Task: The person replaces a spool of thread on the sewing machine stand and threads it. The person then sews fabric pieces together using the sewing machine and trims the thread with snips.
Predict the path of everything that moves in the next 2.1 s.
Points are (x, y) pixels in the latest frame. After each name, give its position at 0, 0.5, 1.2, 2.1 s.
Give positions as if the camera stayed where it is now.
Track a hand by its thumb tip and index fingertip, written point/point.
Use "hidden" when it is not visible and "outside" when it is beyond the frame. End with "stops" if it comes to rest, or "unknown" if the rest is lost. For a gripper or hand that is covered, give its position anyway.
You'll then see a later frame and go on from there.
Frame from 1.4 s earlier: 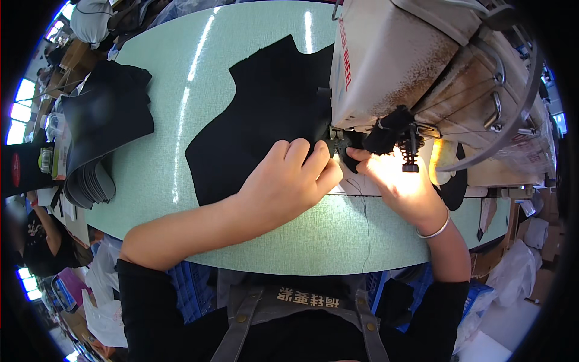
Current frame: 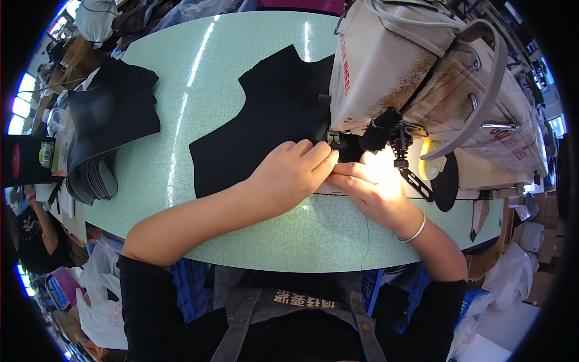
black thread snips: (417, 184) (413, 177) (348, 154) (357, 169)
left hand: (314, 174)/(332, 153) (312, 176)/(331, 160) (315, 179)/(325, 167) (325, 236)/(302, 225)
right hand: (344, 186)/(336, 177) (419, 188)/(422, 178) (357, 171)/(360, 151) (361, 180)/(363, 167)

